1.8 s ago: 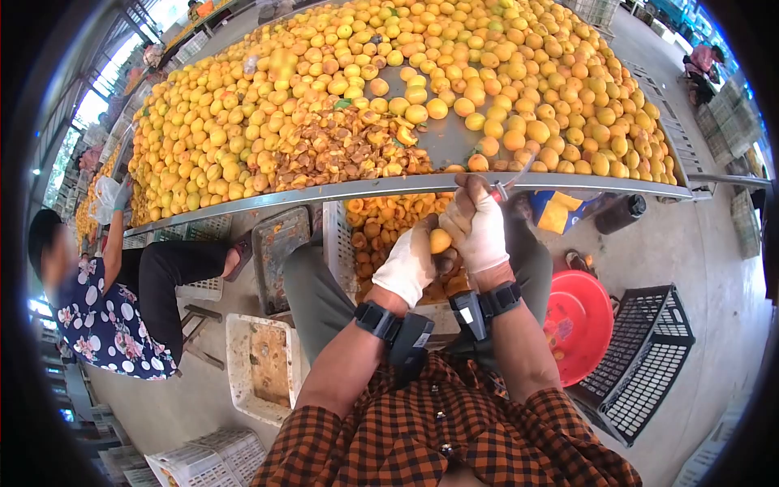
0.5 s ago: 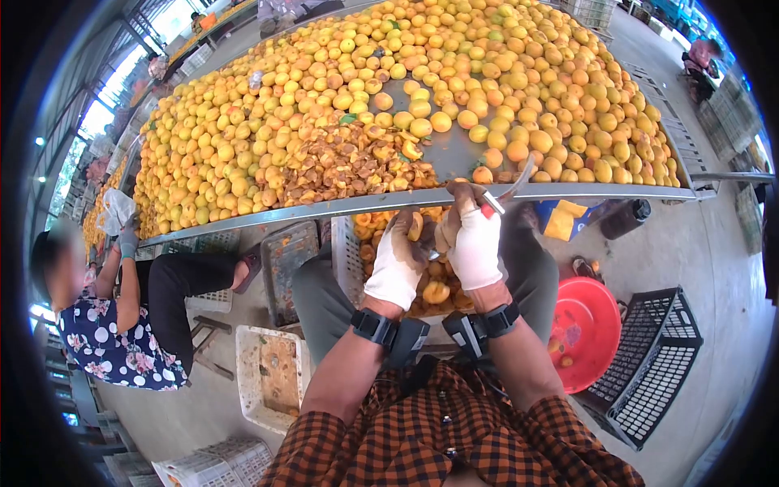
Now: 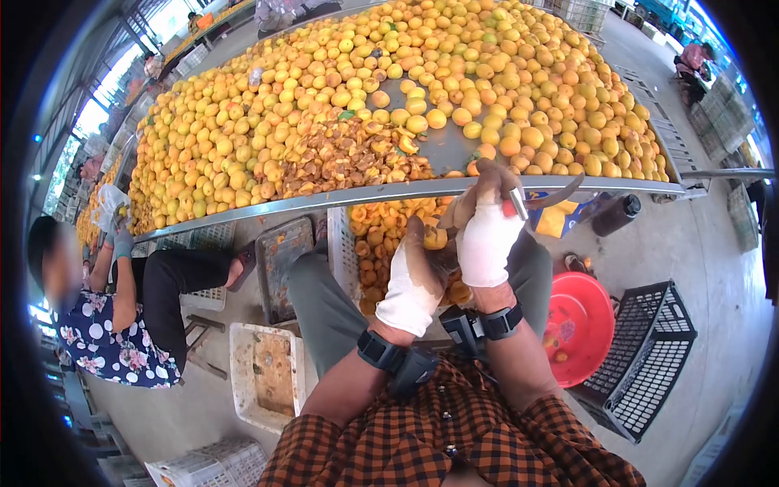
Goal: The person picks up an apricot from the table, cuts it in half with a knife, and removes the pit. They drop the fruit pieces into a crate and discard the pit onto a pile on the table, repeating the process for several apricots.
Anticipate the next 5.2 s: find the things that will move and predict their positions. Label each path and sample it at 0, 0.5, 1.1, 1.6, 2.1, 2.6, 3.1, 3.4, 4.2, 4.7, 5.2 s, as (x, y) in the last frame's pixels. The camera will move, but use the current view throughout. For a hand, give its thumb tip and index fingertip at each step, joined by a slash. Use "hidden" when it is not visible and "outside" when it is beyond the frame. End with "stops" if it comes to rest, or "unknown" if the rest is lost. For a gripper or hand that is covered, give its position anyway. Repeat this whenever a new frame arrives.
curved knife with red handle: (517, 203) (538, 201) (550, 213) (536, 208) (528, 197) (473, 212) (497, 197) (491, 137) (486, 182) (506, 203) (485, 169)
yellow apricot: (435, 237) (452, 247) (444, 247) (446, 252) (447, 255) hidden hidden hidden hidden hidden hidden
yellow apricot with orange blush: (416, 124) (416, 124) (416, 124) (416, 124) (416, 124) (416, 124) (416, 124) (416, 124) (416, 124) (419, 111) (421, 169)
left hand: (413, 219)/(446, 216) (433, 222)/(455, 232) (419, 220)/(447, 232) (431, 223)/(448, 234) (438, 231)/(449, 235) (442, 239)/(451, 231) (443, 218)/(449, 227) (385, 166)/(391, 166) (410, 130)/(398, 115) (428, 127)/(419, 106) (436, 187)/(430, 151)
right hand: (484, 175)/(481, 167) (510, 174)/(494, 174) (520, 178)/(509, 172) (513, 181)/(499, 181) (502, 176)/(486, 177) (456, 197)/(454, 197) (470, 171)/(461, 171) (454, 129)/(443, 132) (457, 185)/(452, 181) (479, 201)/(473, 197) (455, 171)/(450, 174)

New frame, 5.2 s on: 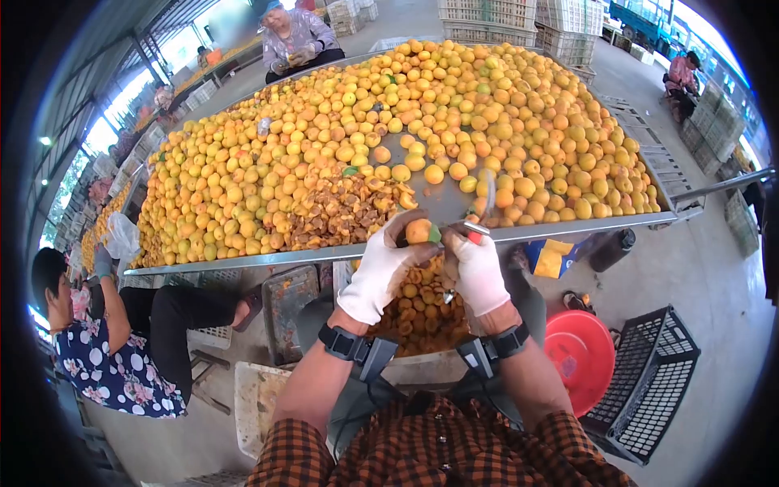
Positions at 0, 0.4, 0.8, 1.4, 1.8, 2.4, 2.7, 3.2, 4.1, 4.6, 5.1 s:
curved knife with red handle: (476, 229) (517, 268) (557, 245) (566, 250) (513, 284) (473, 293) (435, 333) (442, 332) (444, 336) (450, 337) (440, 331)
yellow apricot with orange blush: (419, 231) (464, 270) (472, 283) (468, 286) (481, 293) (426, 310) (412, 304) (422, 305) (431, 316) (434, 322) (417, 323)
left hand: (432, 248)/(427, 215) (475, 292)/(471, 252) (485, 309)/(477, 260) (478, 296)/(469, 270) (460, 289)/(474, 282) (410, 308)/(432, 301) (390, 299)/(422, 293) (400, 299)/(430, 294) (422, 318)/(439, 303) (446, 331)/(447, 310) (418, 330)/(431, 308)
right hand: (449, 232)/(445, 235) (496, 272)/(496, 270) (540, 249)/(545, 242) (549, 265)/(558, 242) (491, 298)/(492, 277) (461, 309)/(465, 288) (434, 343)/(438, 310) (439, 341)/(444, 310) (438, 345)/(445, 333) (446, 342)/(447, 330) (436, 342)/(434, 332)

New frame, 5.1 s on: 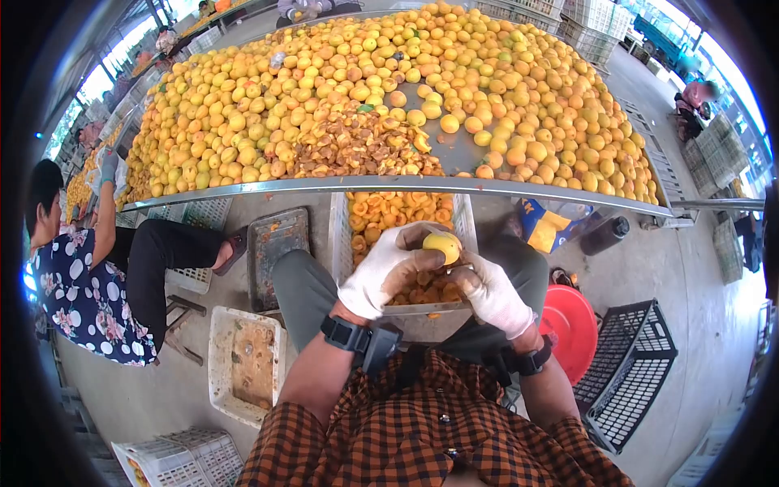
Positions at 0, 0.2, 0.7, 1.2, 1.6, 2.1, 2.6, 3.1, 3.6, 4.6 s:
curved knife with red handle: (458, 265) (462, 260) (476, 266) (546, 193) (508, 200) (515, 197) (519, 213) (503, 202) (490, 201) (511, 206)
yellow apricot with orange blush: (442, 247) (448, 242) (455, 246) (454, 254) (451, 261) (445, 268) (448, 259) (434, 255) (424, 245) (411, 232)
left hand: (445, 254)/(454, 236) (436, 244)/(451, 233) (451, 248)/(461, 230) (438, 230)/(472, 243) (437, 237)/(465, 242) (434, 241)/(456, 254) (445, 239)/(456, 243) (434, 230)/(443, 241) (435, 237)/(438, 226) (389, 208)/(420, 219)
right hand: (454, 275)/(450, 266) (457, 272)/(453, 265) (479, 270)/(473, 264) (542, 187)/(519, 172) (495, 200)/(492, 179) (505, 190)/(488, 190) (501, 197)/(493, 195) (479, 190)/(475, 194) (475, 185)/(471, 185) (487, 189)/(473, 197)

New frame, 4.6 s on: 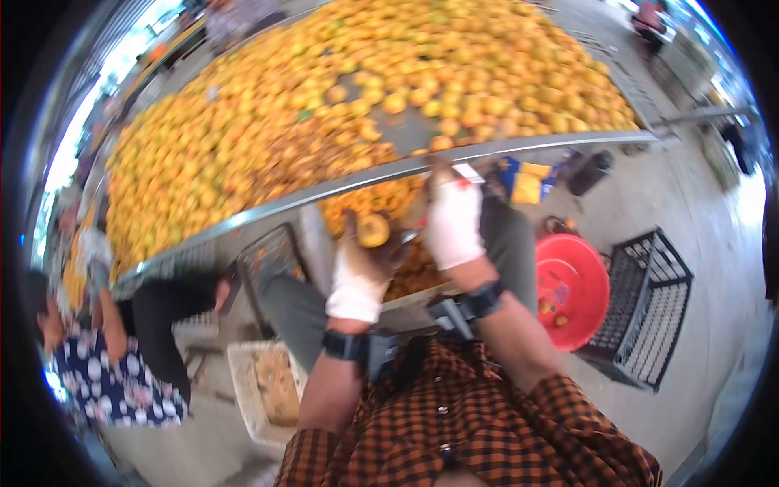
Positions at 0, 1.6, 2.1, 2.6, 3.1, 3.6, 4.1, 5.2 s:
curved knife with red handle: (466, 175) (456, 183) (450, 174) (452, 164) (454, 202) (430, 207) (445, 227) (489, 211)
yellow apricot with orange blush: (372, 230) (394, 236) (395, 247) (397, 230) (392, 231) hidden hidden hidden
left hand: (343, 212)/(378, 214) (407, 238)/(395, 214) (384, 220)/(402, 223) (389, 221)/(398, 220) (378, 207)/(398, 212) (435, 259)/(429, 231) (403, 233)/(421, 228) (441, 133)/(425, 136)
right hand: (433, 165)/(422, 178) (424, 172)/(422, 173) (415, 172)/(408, 182) (410, 167)/(408, 171) (420, 202)/(416, 198) (391, 206)/(389, 195) (417, 234)/(410, 226) (463, 210)/(455, 206)

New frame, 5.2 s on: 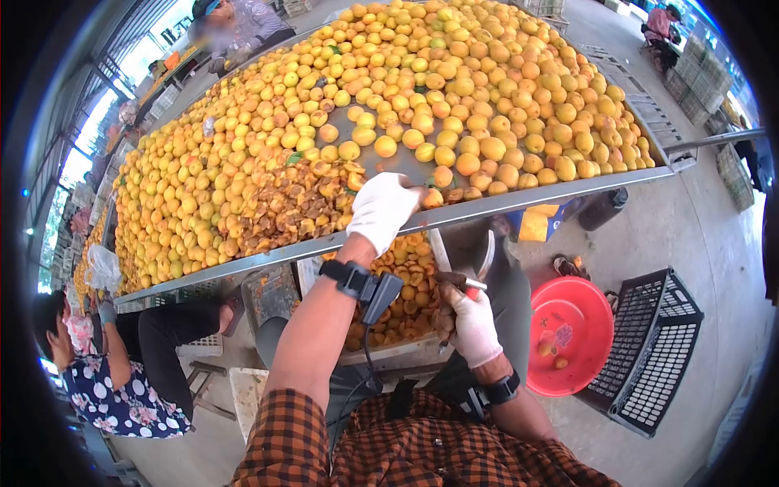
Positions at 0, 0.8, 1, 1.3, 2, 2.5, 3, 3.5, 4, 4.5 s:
curved knife with red handle: (475, 285) (466, 258) (439, 291) (413, 318) (436, 330) (399, 329) (392, 334) (393, 339) (406, 336) (420, 340)
orange apricot: (431, 197) (425, 246) (405, 271) (383, 295) (384, 302) (372, 292) (381, 288) (388, 297) (403, 301) (408, 310)
left hand: (425, 196)/(410, 195) (418, 276)/(410, 237) (373, 291)/(387, 270) (330, 314)/(374, 292) (371, 354)/(355, 294) (332, 315)/(365, 297) (336, 315)/(375, 294) (343, 324)/(371, 303) (371, 335)/(392, 305) (384, 347)/(399, 311)
right hand: (445, 285)/(439, 277) (436, 262)/(429, 267) (406, 308)/(389, 272) (373, 339)/(369, 281) (392, 348)/(399, 293) (385, 342)/(395, 298) (386, 343)/(395, 321) (391, 347)/(401, 331) (398, 347)/(402, 333) (414, 352)/(413, 344)

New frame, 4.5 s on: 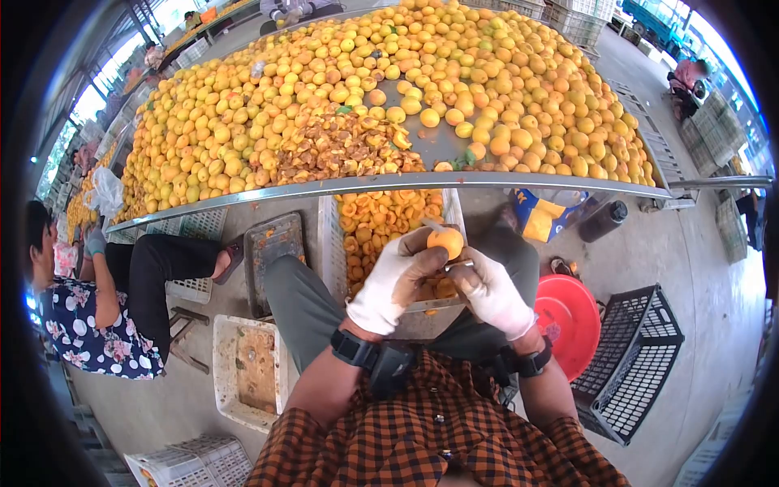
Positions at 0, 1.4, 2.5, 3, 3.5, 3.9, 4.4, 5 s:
curved knife with red handle: (460, 263) (473, 191) (474, 189) (438, 205) (461, 221) (475, 232) (527, 221) (448, 219)
orange apricot: (446, 242) (416, 251) (417, 236) (408, 219) hidden hidden hidden hidden
orange apricot: (476, 151) (476, 151) (476, 151) (476, 151) (476, 151) (476, 151) (476, 137) (426, 209)
left hand: (441, 249)/(448, 230) (406, 218)/(428, 227) (400, 220)/(421, 231) (401, 235)/(408, 220) (410, 212)/(414, 211) (440, 140)/(428, 133) (484, 151)/(479, 122) (408, 216)/(415, 205)
right hand: (455, 272)/(451, 268) (470, 169)/(443, 169) (464, 171)/(450, 174) (416, 217)/(420, 211) (439, 221)/(446, 217) (456, 234)/(455, 226) (505, 217)/(500, 209) (420, 228)/(423, 199)

